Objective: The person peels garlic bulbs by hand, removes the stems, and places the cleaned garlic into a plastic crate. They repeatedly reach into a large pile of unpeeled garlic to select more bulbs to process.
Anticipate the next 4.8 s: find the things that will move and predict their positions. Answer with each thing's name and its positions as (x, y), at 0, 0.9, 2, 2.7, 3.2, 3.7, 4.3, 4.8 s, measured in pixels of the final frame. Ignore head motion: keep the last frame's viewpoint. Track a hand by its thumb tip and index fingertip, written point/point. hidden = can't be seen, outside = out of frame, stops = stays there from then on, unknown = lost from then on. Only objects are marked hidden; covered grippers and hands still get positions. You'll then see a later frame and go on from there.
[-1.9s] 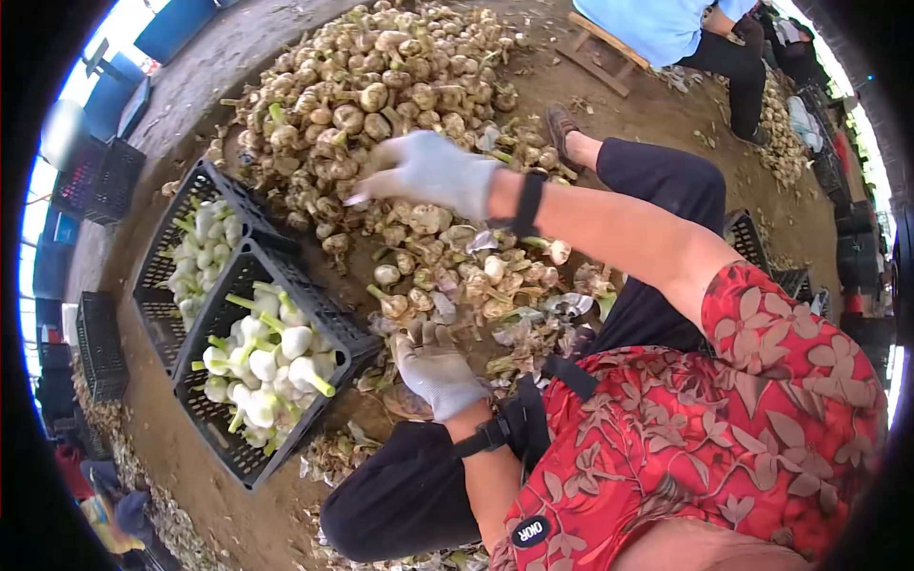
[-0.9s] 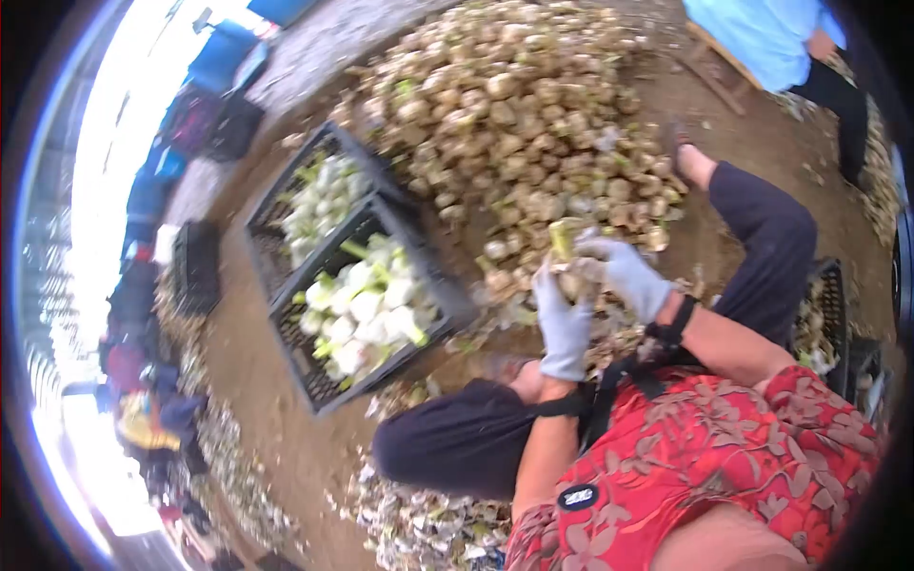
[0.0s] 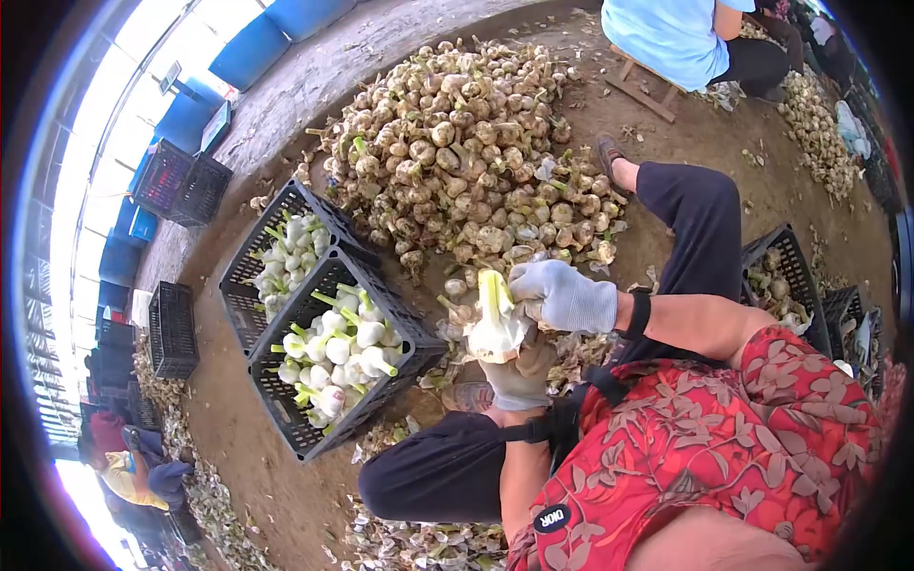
garlic bulb with green stem: (496, 333) (486, 332) (479, 316) (492, 322) (493, 309) (452, 342) (346, 399) (449, 336)
left hand: (461, 328)/(508, 307) (478, 342)/(492, 313) (454, 327)/(460, 323) (467, 325)/(465, 324) (467, 324)/(473, 322) (442, 341)/(458, 323) (364, 375)/(366, 345) (443, 326)/(452, 301)
right hand: (518, 302)/(509, 297) (562, 322)/(543, 292) (494, 337)/(496, 297) (499, 304)/(498, 301) (512, 289)/(512, 283) (517, 315)/(494, 291) (559, 305)/(548, 289) (480, 308)/(479, 297)

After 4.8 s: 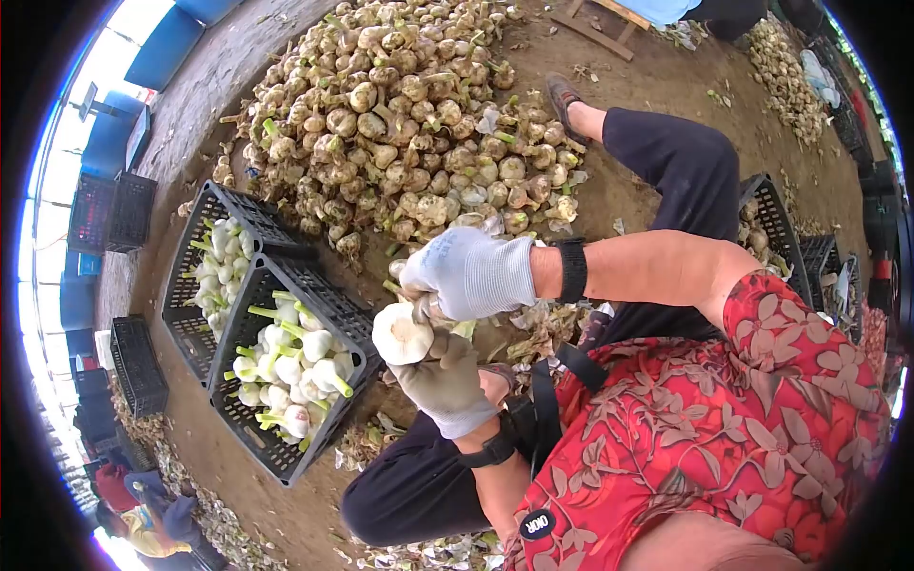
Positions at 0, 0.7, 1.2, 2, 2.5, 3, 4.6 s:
garlic bulb with green stem: (401, 334) (249, 329) stops
garlic bulb with long green stem: hidden hidden (443, 249) (470, 339) (474, 342) (429, 317) (434, 368)
left hand: (388, 348)/(393, 314) (318, 392)/(313, 363) (470, 301)/(411, 277) (488, 345)/(436, 303) (483, 360)/(437, 303) (406, 342)/(442, 302) (388, 372)/(435, 345)
right hand: (427, 324)/(424, 307) (516, 321)/(497, 309) (453, 239)/(442, 247) (465, 314)/(462, 312) (484, 313)/(464, 310) (458, 304)/(449, 293) (488, 231)/(472, 230)

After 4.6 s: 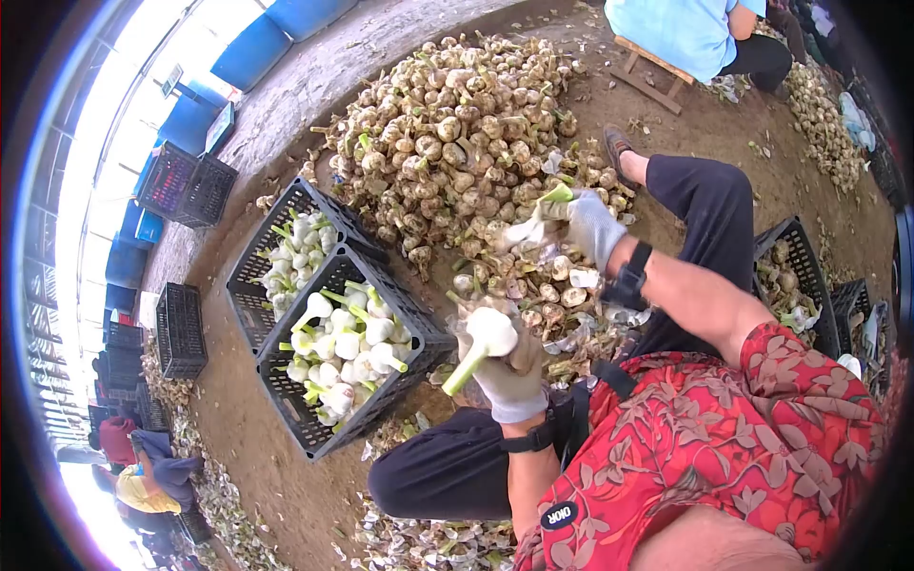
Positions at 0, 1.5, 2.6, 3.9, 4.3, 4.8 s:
garlic bulb with long green stem: (491, 333) (507, 317) (494, 312) (503, 325) (500, 318) (484, 322)
left hand: (453, 331)/(496, 314) (487, 316)/(493, 308) (524, 316)/(468, 293) (497, 330)/(479, 304) (511, 315)/(482, 304) (493, 324)/(467, 310)
right hand: (546, 238)/(534, 236) (524, 309)/(519, 300) (509, 286)/(502, 274) (540, 282)/(528, 269) (533, 312)/(530, 302) (493, 289)/(489, 286)

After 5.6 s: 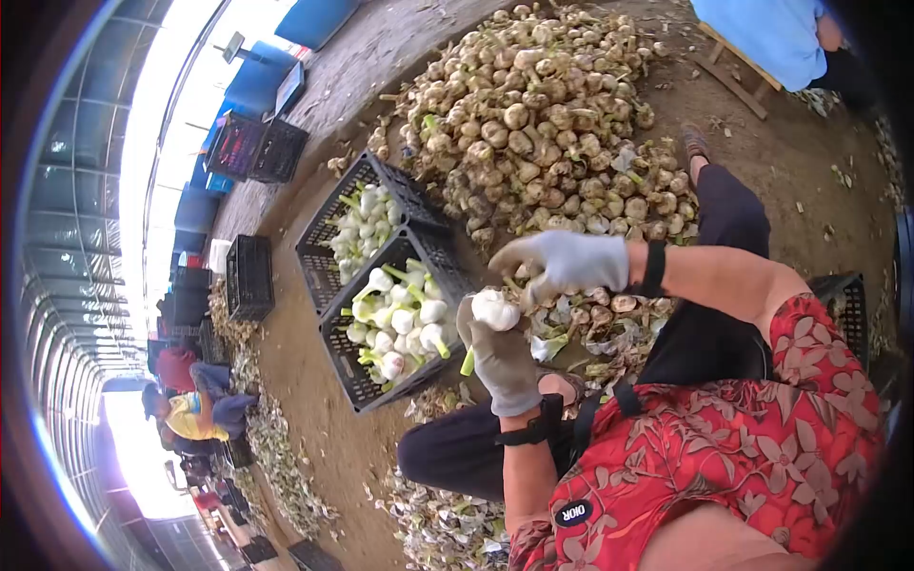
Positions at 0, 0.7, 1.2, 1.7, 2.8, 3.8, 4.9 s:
garlic bulb with long green stem: (493, 310) (513, 309) (484, 322) (513, 304) (487, 330) (388, 342) hidden
left hand: (469, 326)/(470, 295) (520, 328)/(500, 304) (485, 327)/(463, 307) (508, 317)/(481, 293) (473, 342)/(470, 307) (405, 326)/(402, 320) (572, 296)/(554, 276)
right hand: (522, 299)/(498, 269) (495, 267)/(503, 260) (488, 304)/(487, 300) (524, 230)/(527, 227) (544, 247)/(539, 236) (530, 218)/(532, 231) (595, 244)/(605, 244)

